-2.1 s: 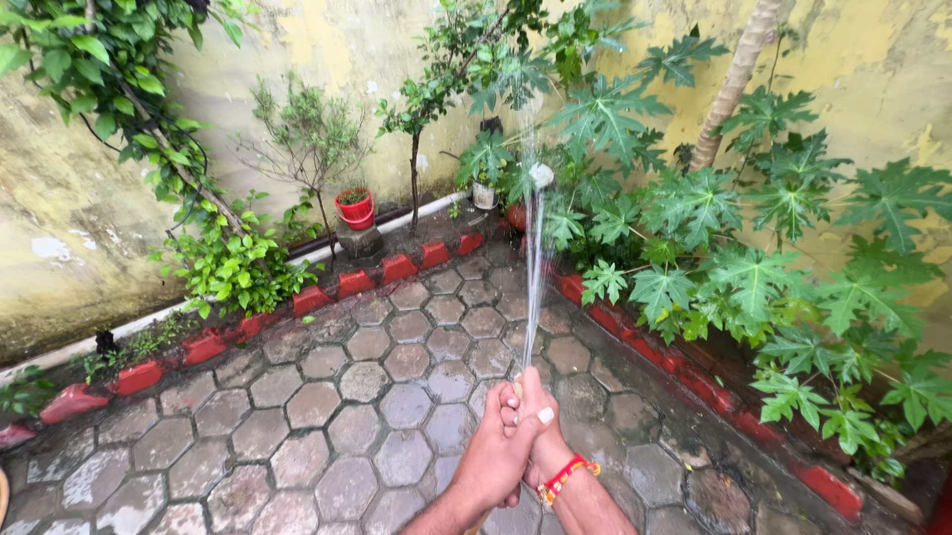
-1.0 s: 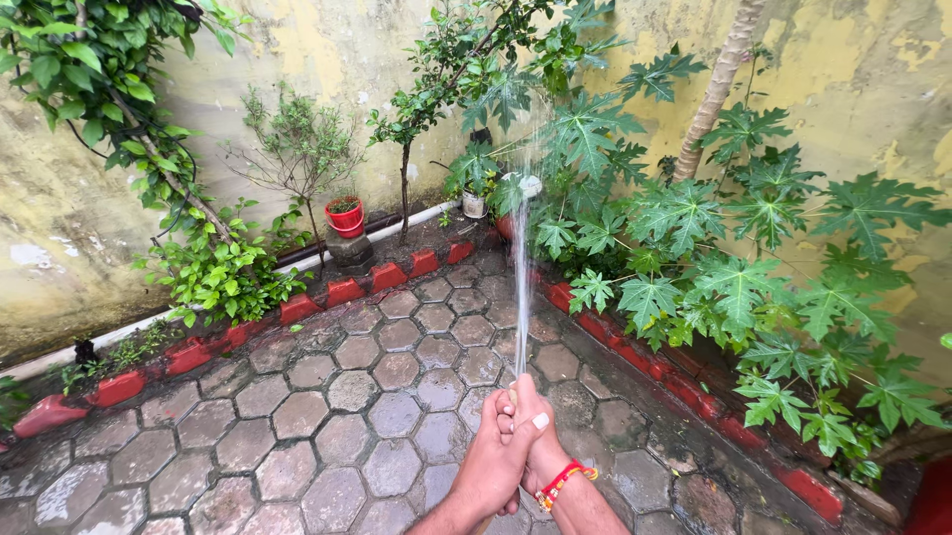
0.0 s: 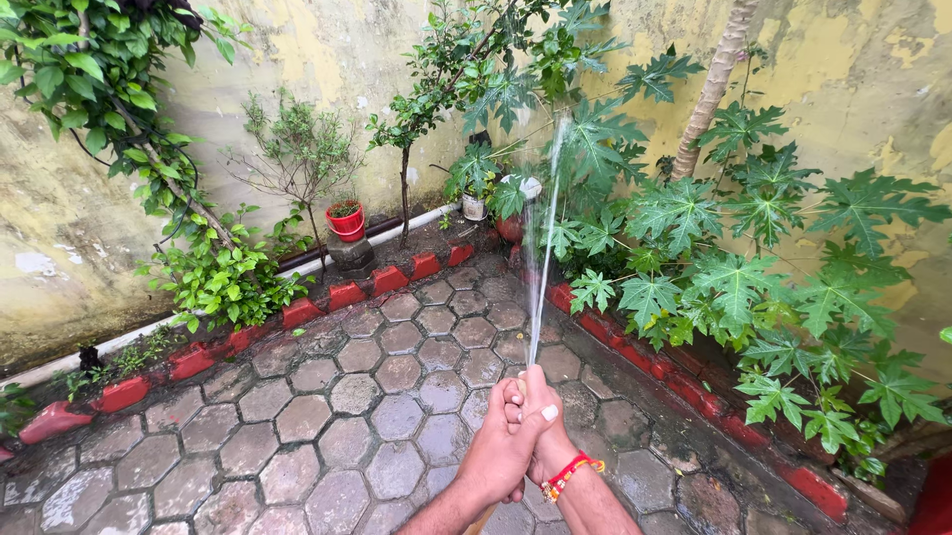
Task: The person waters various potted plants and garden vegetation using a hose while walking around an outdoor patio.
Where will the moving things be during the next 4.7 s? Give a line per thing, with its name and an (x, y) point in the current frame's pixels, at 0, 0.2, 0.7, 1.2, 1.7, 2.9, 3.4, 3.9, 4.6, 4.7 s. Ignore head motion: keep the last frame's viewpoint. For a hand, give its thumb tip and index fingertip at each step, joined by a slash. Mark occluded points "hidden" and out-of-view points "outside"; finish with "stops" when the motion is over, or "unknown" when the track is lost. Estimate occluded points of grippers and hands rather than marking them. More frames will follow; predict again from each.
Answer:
orange garden hose: (522, 386) (528, 392) (529, 397) (536, 409) (540, 408) (556, 409) (567, 408) stops
left hand: (551, 410)/(514, 381) (556, 415)/(519, 387) (556, 417)/(525, 399) (562, 427)/(534, 414) (567, 429)/(538, 413) (585, 431)/(553, 412) (594, 431)/(559, 407) (594, 430)/(553, 398) (596, 428)/(564, 391) (596, 427)/(564, 391)
right hand: (526, 368)/(521, 398) (532, 369)/(525, 402) (533, 376)/(526, 409) (550, 387)/(532, 422) (548, 387)/(537, 421) (571, 386)/(550, 420) (580, 387)/(562, 419) (572, 383)/(560, 411) stops

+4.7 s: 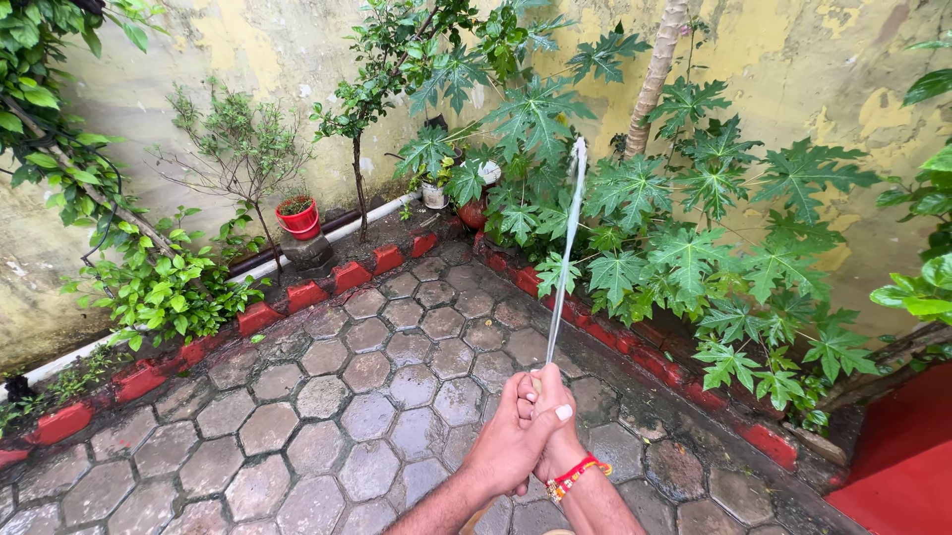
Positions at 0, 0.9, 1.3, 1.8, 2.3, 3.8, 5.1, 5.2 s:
orange garden hose: (537, 386) (543, 381) (545, 380) (546, 380) (536, 383) (522, 398) (529, 413) (525, 412)
left hand: (565, 409)/(533, 375) (573, 404)/(539, 371) (575, 403)/(542, 371) (575, 405)/(539, 373) (567, 404)/(534, 379) (549, 418)/(522, 395) (558, 433)/(527, 413) (554, 432)/(525, 414)
right hand: (542, 365)/(538, 395) (545, 364)/(542, 390) (553, 360)/(546, 388) (551, 362)/(547, 391) (540, 365)/(536, 392) (525, 378)/(522, 408) (533, 393)/(529, 424) (532, 392)/(525, 426)

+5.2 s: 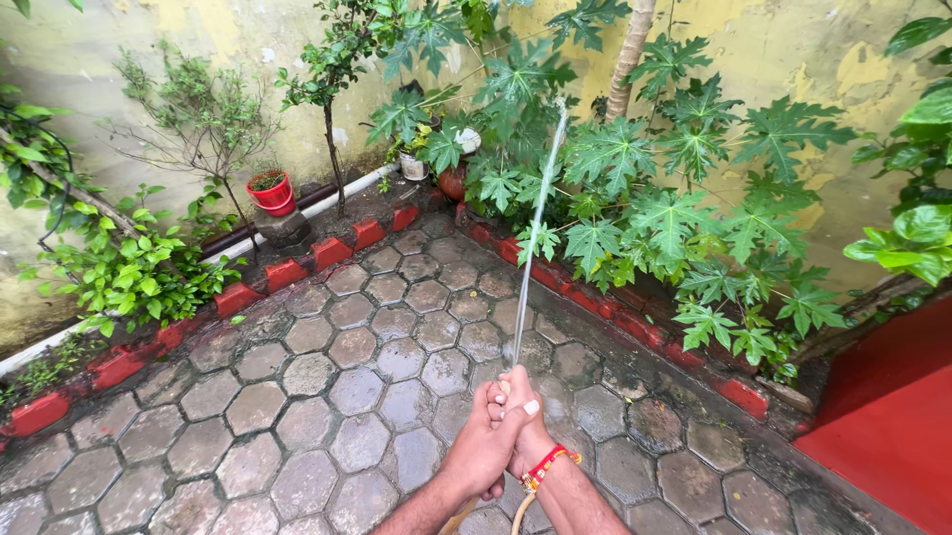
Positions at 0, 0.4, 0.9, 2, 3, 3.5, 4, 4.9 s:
orange garden hose: (504, 386) (494, 389) (491, 401) (517, 416) (563, 411) (576, 392) (581, 409) (601, 438)
left hand: (531, 405)/(503, 388) (522, 404)/(491, 388) (518, 416)/(489, 404) (544, 438)/(509, 417) (592, 437)/(561, 411) (604, 423)/(565, 385) (608, 438)/(575, 406) (631, 471)/(596, 433)
right hand: (511, 366)/(504, 399) (497, 370)/(494, 400) (493, 383)/(492, 414) (524, 397)/(517, 428) (571, 391)/(560, 421) (581, 373)/(572, 402) (587, 390)/(576, 420) (610, 421)/(597, 449)

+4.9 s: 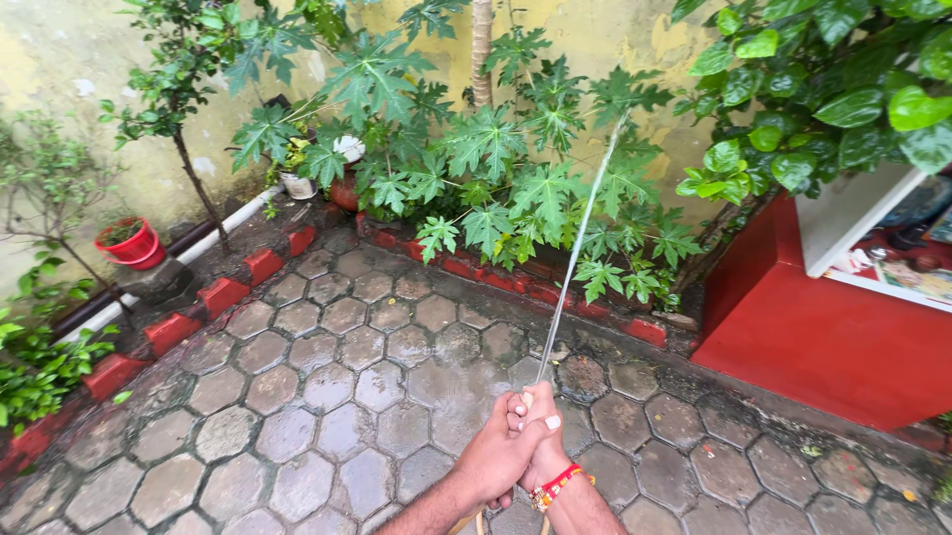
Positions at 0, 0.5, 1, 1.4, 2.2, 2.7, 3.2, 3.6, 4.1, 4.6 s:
orange garden hose: (527, 400) (524, 418) (512, 416) (508, 399) (436, 374) (436, 364) (433, 357) (405, 348) (355, 315) (315, 323)
left hand: (553, 420)/(521, 397) (550, 439)/(517, 424) (536, 435)/(506, 415) (531, 414)/(503, 400) (461, 382)/(429, 375) (467, 366)/(436, 367) (462, 359)/(426, 360) (431, 346)/(403, 350) (374, 313)/(350, 315) (332, 314)/(315, 325)
right hand: (532, 383)/(527, 412) (531, 403)/(523, 430) (517, 398)/(511, 427) (514, 382)/(509, 412) (435, 356)/(437, 384) (435, 344)/(442, 376) (432, 339)/(436, 367) (404, 331)/(412, 357) (356, 302)/(363, 326) (313, 310)/(325, 333)

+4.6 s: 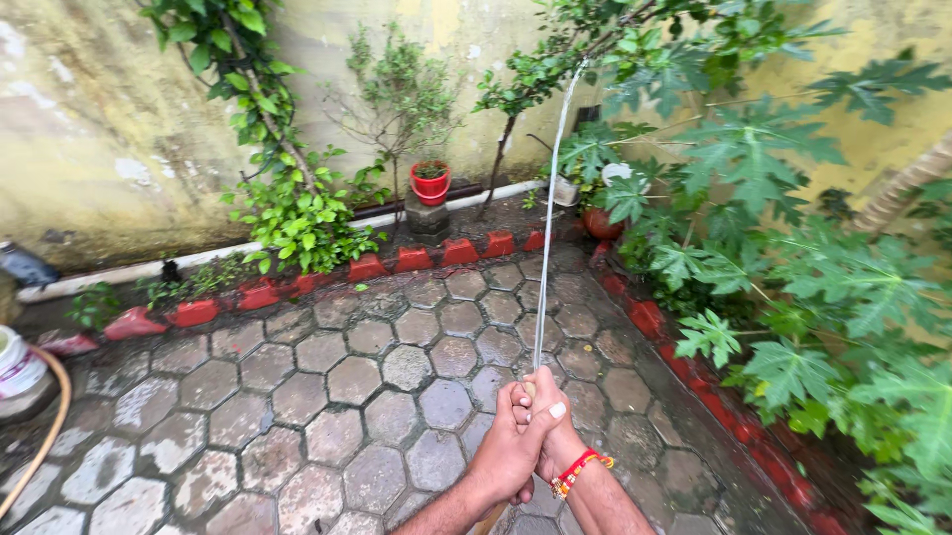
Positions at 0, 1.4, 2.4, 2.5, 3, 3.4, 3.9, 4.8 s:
orange garden hose: (530, 388) (546, 357) (555, 366) (554, 366) (555, 366) (552, 368) (546, 370) (541, 373)
left hand: (558, 405)/(529, 391) (581, 364)/(541, 359) (593, 377)/(548, 364) (592, 375)/(548, 366) (592, 377)/(545, 362) (591, 381)/(547, 367) (584, 383)/(540, 366) (572, 389)/(538, 369)
right hand: (532, 368)/(531, 401) (544, 341)/(546, 368) (551, 349)/(553, 377) (551, 349)/(553, 375) (551, 350)/(552, 375) (550, 352)/(552, 379) (542, 352)/(543, 382) (540, 354)/(539, 384)

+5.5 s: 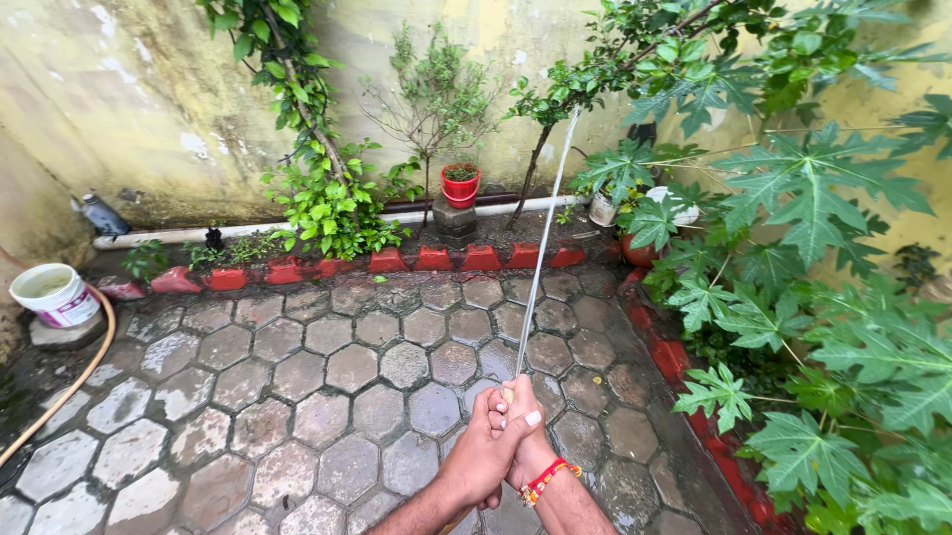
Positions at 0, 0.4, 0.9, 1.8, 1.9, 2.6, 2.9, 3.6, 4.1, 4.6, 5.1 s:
orange garden hose: (507, 395) (472, 393) (447, 388) (423, 366) (416, 364) (428, 355) (413, 339) (472, 332) (443, 345) (469, 346) (424, 353)
left hand: (535, 414)/(504, 400) (499, 405)/(466, 393) (476, 400)/(446, 389) (439, 380)/(417, 361) (433, 378)/(412, 359) (443, 367)/(424, 354) (432, 349)/(410, 338) (497, 335)/(469, 332) (468, 346)/(438, 346) (494, 349)/(467, 352) (450, 353)/(421, 354)
right hand: (511, 376)/(506, 407) (475, 371)/(474, 401) (451, 368)/(449, 399) (430, 347)/(425, 378) (424, 347)/(420, 377) (440, 337)/(431, 368) (417, 322)/(416, 350) (473, 319)/(474, 345) (445, 333)/(446, 360) (471, 333)/(471, 359) (426, 337)/(428, 366)

